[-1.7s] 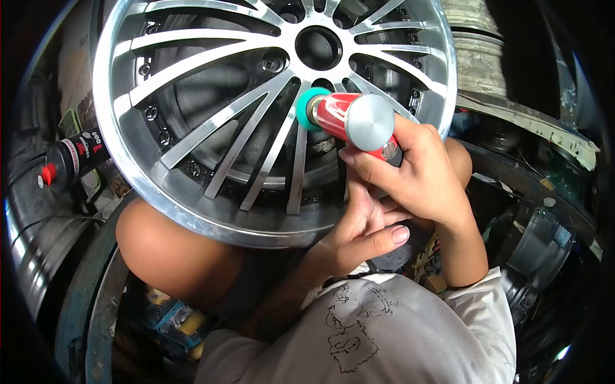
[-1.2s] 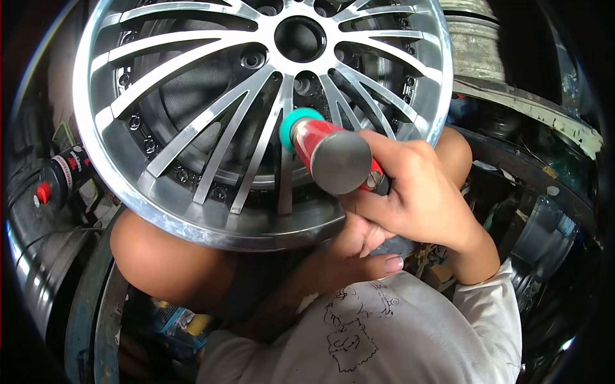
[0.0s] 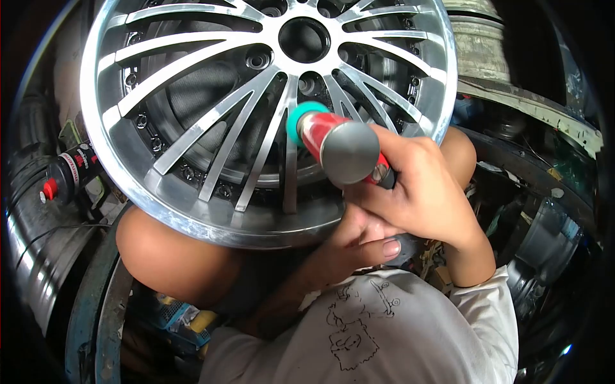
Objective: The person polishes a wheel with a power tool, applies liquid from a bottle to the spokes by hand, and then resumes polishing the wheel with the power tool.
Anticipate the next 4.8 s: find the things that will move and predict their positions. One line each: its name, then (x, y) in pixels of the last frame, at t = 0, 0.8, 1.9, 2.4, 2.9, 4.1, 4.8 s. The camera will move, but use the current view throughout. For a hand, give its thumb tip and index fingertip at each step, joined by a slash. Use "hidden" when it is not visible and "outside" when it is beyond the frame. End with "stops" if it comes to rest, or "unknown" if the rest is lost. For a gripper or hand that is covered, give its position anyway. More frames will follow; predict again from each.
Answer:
red pneumatic polisher with teal pad: (342, 147) (335, 169) (334, 156) (331, 165) (342, 152) (336, 170) (335, 151)
left hand: (398, 256)/(392, 179) (374, 239)/(390, 188) (381, 240)/(385, 172) (379, 248)/(386, 176) (383, 248)/(388, 164) (368, 236)/(390, 163) (388, 201)/(413, 131)
right hand: (357, 190)/(348, 155) (348, 204)/(351, 175) (354, 191)/(346, 163) (346, 194)/(347, 163) (349, 185)/(352, 162) (351, 205)/(350, 173) (345, 184)/(349, 150)

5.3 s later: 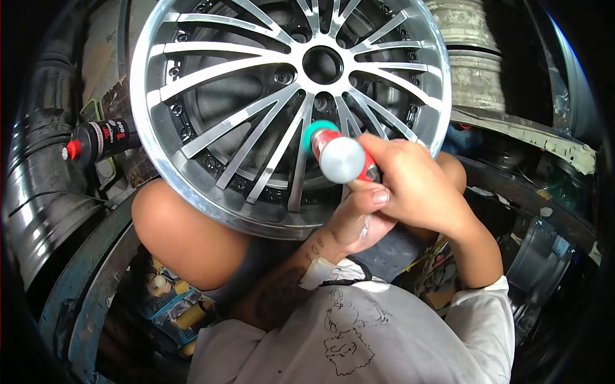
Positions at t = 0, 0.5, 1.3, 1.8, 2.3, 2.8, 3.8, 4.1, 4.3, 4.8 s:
red pneumatic polisher with teal pad: (342, 156) (343, 110) (336, 171) (343, 122) (335, 176) (339, 159) (333, 178) (339, 170) (335, 180) (346, 142)
left hand: (378, 197)/(408, 159) (378, 144)/(403, 129) (378, 206)/(402, 185) (362, 158)/(389, 140) (379, 218)/(391, 185) (379, 212)/(397, 198) (372, 214)/(399, 183) (371, 210)/(401, 181) (370, 207)/(398, 178) (375, 183)/(407, 160)
right hand: (358, 183)/(363, 162) (346, 138)/(354, 126) (359, 198)/(353, 171) (339, 149)/(348, 132) (356, 203)/(351, 178) (353, 194)/(354, 169) (360, 209)/(356, 182) (360, 205)/(355, 180) (362, 207)/(355, 183) (354, 171)/(357, 149)

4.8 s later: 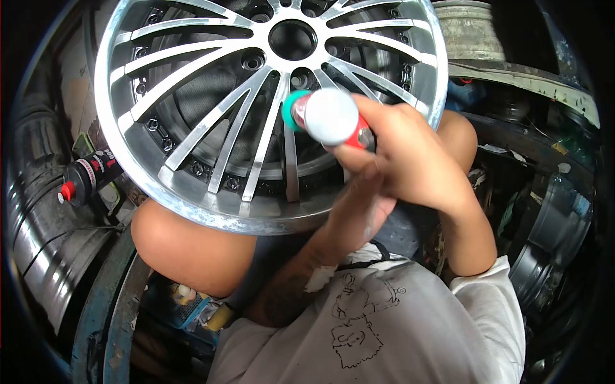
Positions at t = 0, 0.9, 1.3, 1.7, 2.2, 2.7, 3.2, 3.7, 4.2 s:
red pneumatic polisher with teal pad: (330, 119) (328, 102) (330, 101) (317, 180) (333, 134) (481, 90) (486, 106) (474, 108) (469, 108)
left hand: (368, 162)/(406, 126) (368, 156)/(390, 124) (410, 181)/(408, 130) (405, 237)/(423, 202) (412, 205)/(419, 173) (420, 184)/(408, 177) (411, 187)/(417, 177) (413, 193)/(411, 190) (411, 196)/(407, 195)
right hand: (346, 149)/(345, 124) (338, 133)/(334, 105) (336, 134)/(333, 109) (344, 200)/(346, 176) (349, 164)/(346, 134) (496, 103)/(451, 77) (499, 117)/(459, 90) (485, 121)/(448, 99) (480, 118)/(442, 101)

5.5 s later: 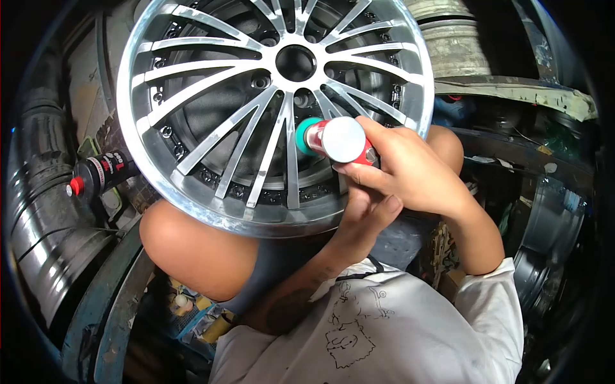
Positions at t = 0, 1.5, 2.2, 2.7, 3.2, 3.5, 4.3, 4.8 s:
red pneumatic polisher with teal pad: (341, 142) (331, 112) (324, 98) (323, 93) (321, 123) (332, 157) (316, 227) (315, 227)
left hand: (397, 200)/(373, 147) (388, 175)/(365, 124) (389, 167)/(348, 112) (392, 181)/(342, 111) (393, 201)/(362, 135) (401, 237)/(397, 170) unknown
right hand: (346, 168)/(360, 143) (333, 138)/(343, 116) (320, 126)/(323, 92) (322, 120)/(327, 95) (327, 152)/(329, 120) (339, 184)/(351, 160) (335, 244)/(331, 216) (338, 243)/(324, 219)

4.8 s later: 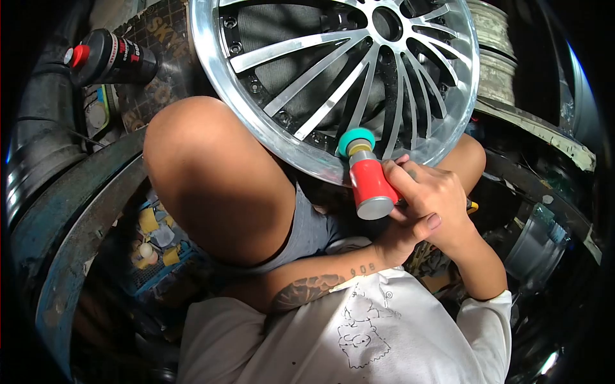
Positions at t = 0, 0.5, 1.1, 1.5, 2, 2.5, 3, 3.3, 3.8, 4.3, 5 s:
red pneumatic polisher with teal pad: (370, 179) (394, 182) (375, 180) (374, 182) (384, 187) (370, 186) stops
right hand: (387, 202)/(388, 171) (407, 207)/(412, 173) (403, 191)/(404, 168) (409, 181)/(398, 159) (411, 190)/(405, 166) (407, 182)/(388, 159) (406, 178)/(388, 158) stops

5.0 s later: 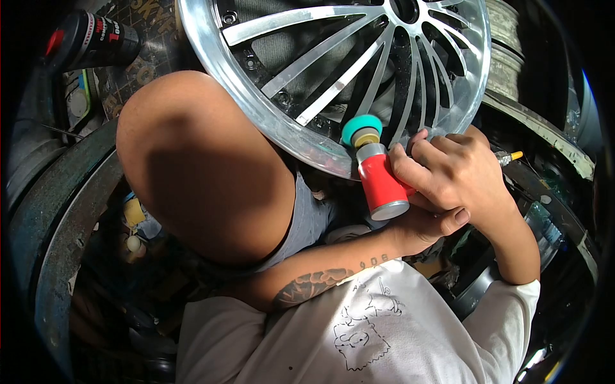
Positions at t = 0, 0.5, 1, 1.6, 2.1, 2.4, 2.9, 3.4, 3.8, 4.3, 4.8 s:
red pneumatic polisher with teal pad: (381, 177) (414, 173) (392, 176) (389, 168) (405, 166) (390, 169) (373, 179) (374, 178) (374, 178) (374, 177) (380, 175)
left hand: (466, 216)/(452, 150) (470, 232)/(465, 176) (475, 243)/(466, 173) (472, 218)/(463, 195) (472, 224)/(460, 184) (469, 223)/(456, 172) (459, 236)/(448, 175) (460, 235)/(446, 172) (461, 233)/(445, 168) (461, 235)/(446, 171) (465, 237)/(452, 176)
right hand: (419, 171)/(404, 150) (443, 189)/(437, 154) (425, 184)/(417, 153) (406, 192)/(418, 161) (413, 193)/(427, 165) (408, 189)/(422, 164) (415, 179)/(407, 159) (403, 180)/(402, 156) (404, 182)/(402, 158) (408, 184)/(401, 157) (408, 185)/(406, 155)

